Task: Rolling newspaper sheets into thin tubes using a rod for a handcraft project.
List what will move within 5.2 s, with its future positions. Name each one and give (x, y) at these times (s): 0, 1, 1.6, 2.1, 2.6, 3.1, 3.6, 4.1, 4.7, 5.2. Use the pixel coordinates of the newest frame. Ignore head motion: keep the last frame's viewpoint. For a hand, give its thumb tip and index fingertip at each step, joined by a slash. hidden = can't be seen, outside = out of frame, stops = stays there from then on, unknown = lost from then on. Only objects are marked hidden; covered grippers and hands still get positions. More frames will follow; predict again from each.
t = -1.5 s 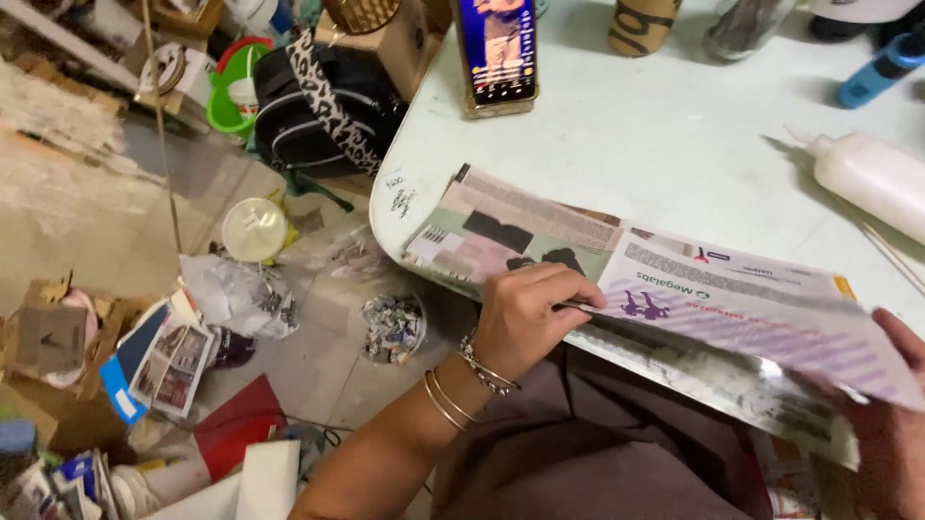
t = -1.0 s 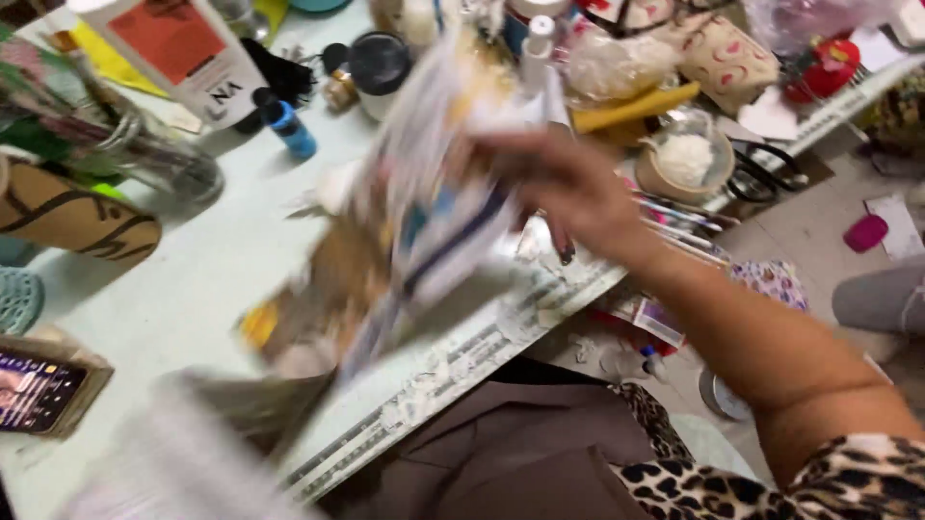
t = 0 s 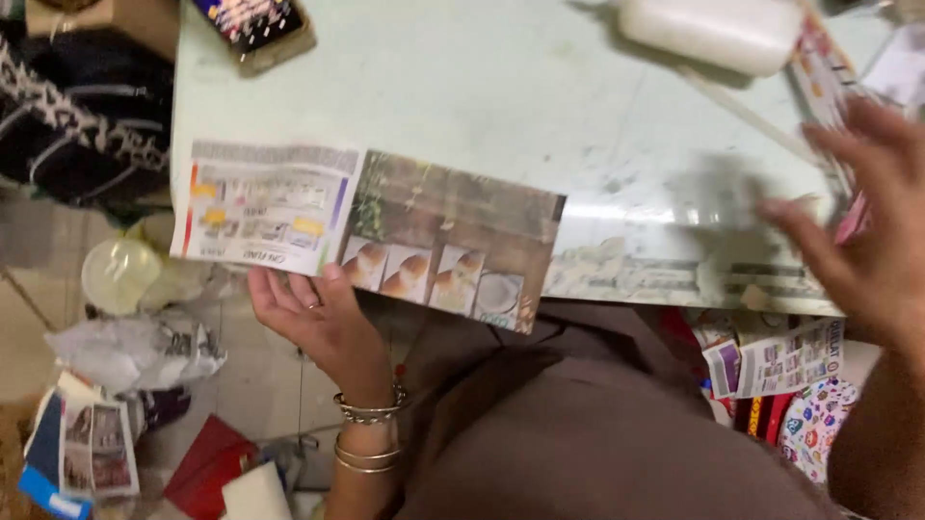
white and brown printed advert sheet: (361, 228) (369, 199) (377, 199) (372, 189) (376, 189) (375, 182) (375, 181) (375, 180) (374, 182) (370, 190)
thin wooden rod: (754, 121) (654, 183) (535, 254) (534, 256) (539, 255) (536, 252) (536, 247) (538, 247) (537, 248) (520, 247)
left hand: (323, 267)/(255, 270) (505, 276)/(508, 269) (501, 274)/(501, 269) (503, 270)/(502, 268) (507, 259)/(507, 264) (499, 264)/(502, 251) (477, 252)/(490, 245) (493, 257)/(506, 250) (496, 257)/(509, 255) (507, 275)/(511, 255)
right hand: (769, 206)/(814, 126) (675, 184)/(677, 173) (567, 280)/(562, 249) (563, 278)/(562, 255) (552, 282)/(560, 255) (546, 251)/(561, 246) (552, 248)/(564, 250) (551, 243)/(564, 247) (547, 246)/(560, 241) (531, 253)/(542, 253)

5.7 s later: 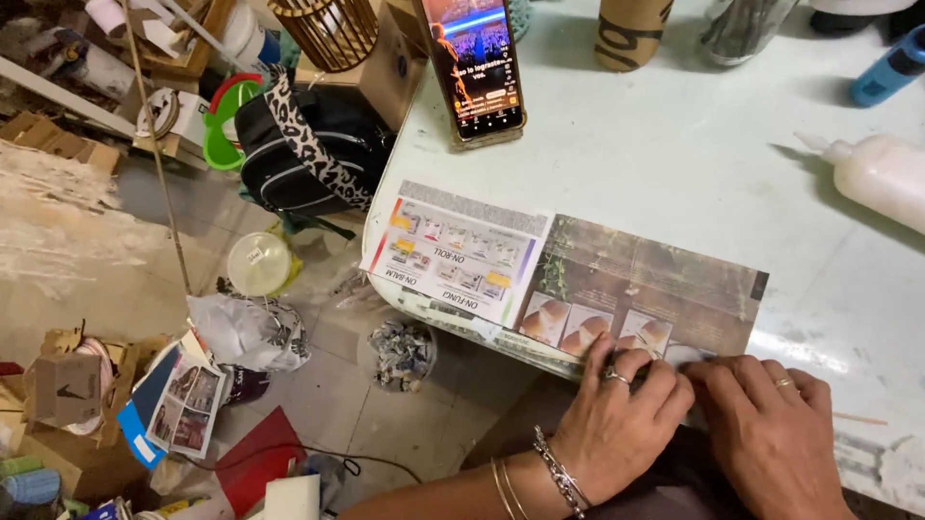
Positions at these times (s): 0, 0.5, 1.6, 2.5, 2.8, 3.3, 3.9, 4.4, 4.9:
thin wooden rod: (701, 380) (696, 377) (703, 370) (704, 365) (703, 367) (703, 366) (709, 357) stops
left hand: (670, 393)/(676, 386) (661, 383)/(673, 373) (666, 366)/(675, 364) (659, 369)/(669, 359) (652, 372)/(666, 320) (646, 341)/(630, 284) (645, 333)/(622, 274) (630, 347)/(632, 341) (619, 356)/(625, 340)
right hand: (717, 390)/(696, 372) (700, 366)/(710, 370) (695, 371)/(722, 366) (713, 397)/(696, 362) (710, 390)/(693, 359) (690, 402)/(675, 365) (683, 374)/(676, 351) stops

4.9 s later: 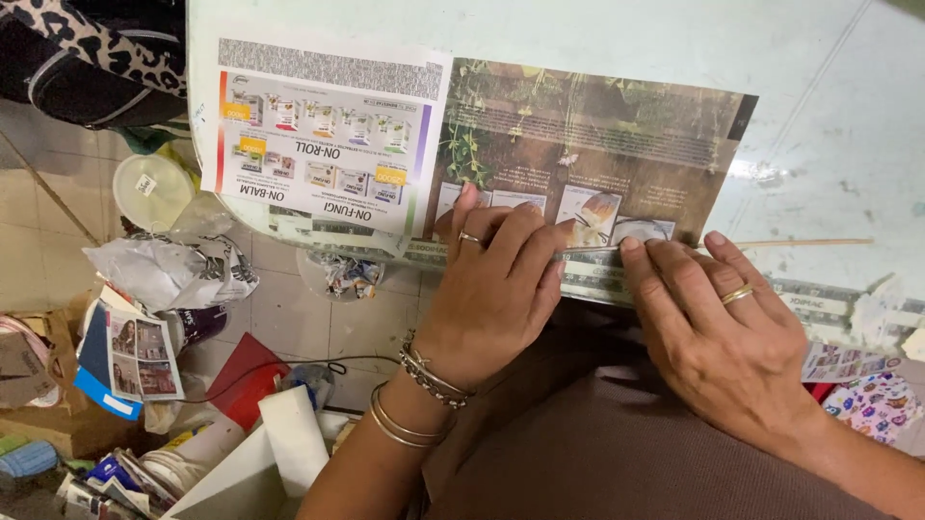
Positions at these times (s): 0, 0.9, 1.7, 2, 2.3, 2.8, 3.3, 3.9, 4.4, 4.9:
thin wooden rod: (665, 246) (663, 244) (646, 238) (644, 236) (611, 237) (598, 231) (603, 234) (598, 228) (596, 218) (591, 215)
left hand: (558, 260)/(564, 238) (587, 272)/(574, 254) (605, 268)/(609, 232) (601, 267)/(598, 231) (587, 271)/(596, 235) (599, 259)/(606, 222) (573, 216)/(523, 141) (529, 201)/(486, 131) (525, 182)/(460, 114) (523, 167)/(449, 105)
right hand: (638, 272)/(627, 241) (630, 272)/(625, 239) (821, 227)/(800, 217) (845, 228)/(839, 219) (808, 236)/(793, 218) (621, 271)/(616, 233) (606, 274)/(608, 227) (600, 265)/(601, 229) (584, 261)/(601, 206) (583, 242)/(586, 208)

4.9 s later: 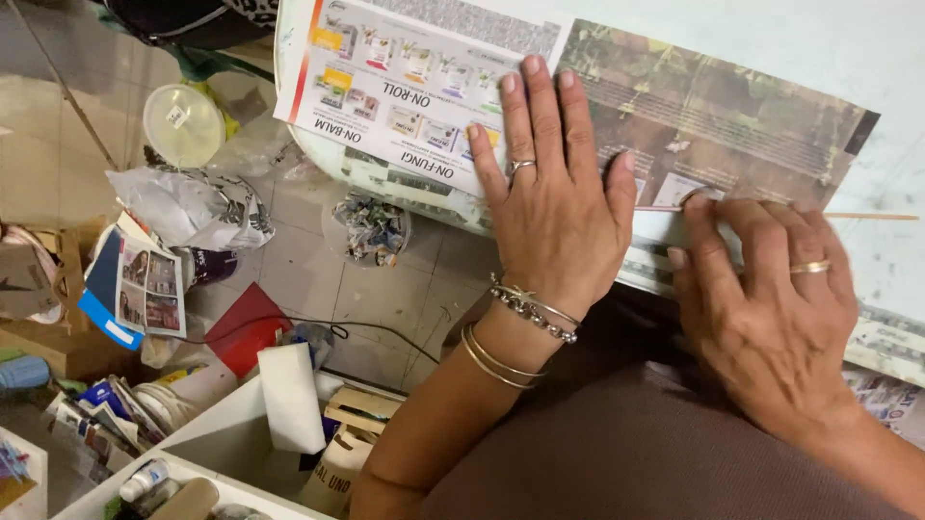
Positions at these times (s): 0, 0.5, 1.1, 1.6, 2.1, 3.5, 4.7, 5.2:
white and brown printed advert sheet: (561, 116) (562, 120) (567, 116) (567, 115) (565, 115) (564, 110) (550, 166) (448, 208)
thin wooden rod: (701, 211) (705, 207) (717, 199) (718, 195) (711, 189) (703, 168) (685, 243) (600, 262)
left hand: (630, 151)/(568, 72) (631, 138)/(570, 60) (636, 132)/(567, 55) (635, 131)/(567, 53) (633, 123)/(562, 46) (626, 90)/(554, 8) (626, 246)/(637, 232) (548, 275)/(547, 249)
right hand: (682, 238)/(696, 203) (674, 240)/(685, 204) (687, 226)/(689, 190) (671, 228)/(682, 176) (666, 220)/(685, 180) (659, 210)/(669, 153) (677, 255)/(660, 239) (588, 279)/(593, 299)

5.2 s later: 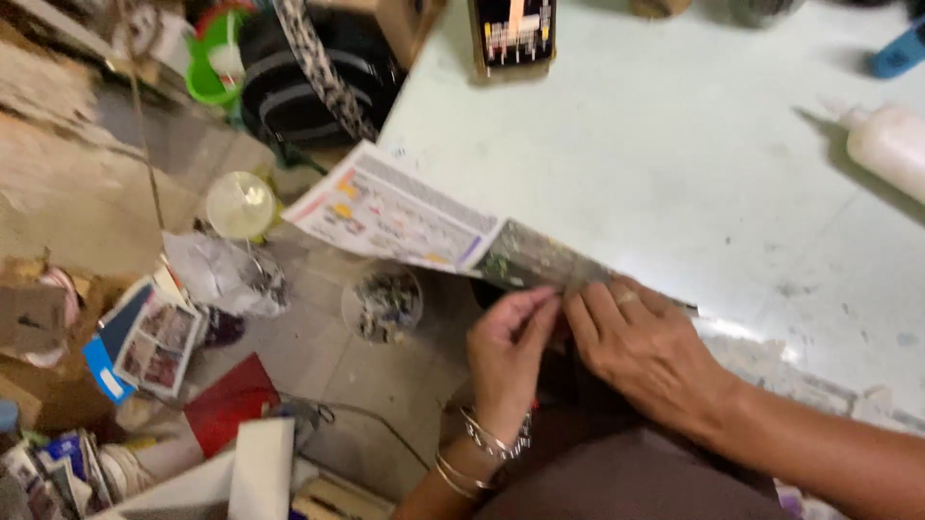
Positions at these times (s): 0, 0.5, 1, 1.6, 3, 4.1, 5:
white and brown printed advert sheet: (491, 248) (485, 233) (462, 228) (471, 225) (483, 222) (508, 213) (521, 215)
thin wooden rod: (593, 293) (574, 298) (540, 292) (541, 306) (559, 293) (572, 297) (610, 295)
left hand: (556, 305)/(555, 290) (525, 278)/(524, 291) (479, 276)/(476, 287) (492, 284)/(478, 294) (517, 280)/(503, 285) (530, 280)/(522, 295) (549, 273)/(540, 285)
right hand: (584, 295)/(587, 314) (562, 300)/(566, 305) (697, 317)/(701, 317) (719, 355)/(695, 378) (733, 316)/(719, 326) (732, 313)/(719, 375) (757, 330)/(774, 320)

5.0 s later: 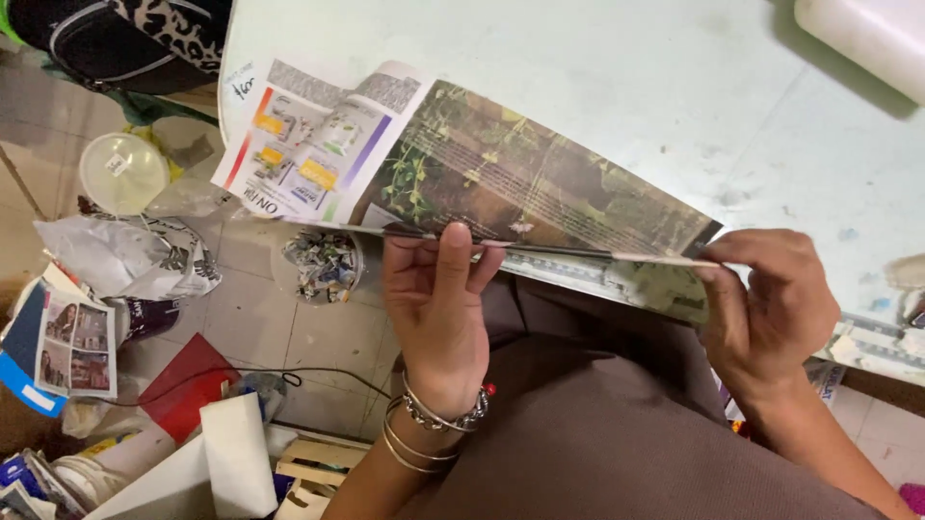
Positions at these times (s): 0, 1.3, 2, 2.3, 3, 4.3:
white and brown printed advert sheet: (412, 162) (461, 156) (498, 148) (513, 123) (520, 123) (523, 125)
thin wooden rod: (535, 248) (553, 225) (585, 202) (591, 181) (588, 185) (597, 194)
left hand: (456, 234)/(448, 250) (517, 213)/(509, 222) (538, 223)/(534, 211) (540, 213)/(542, 186) (517, 199)/(543, 171) (520, 176)/(508, 167)

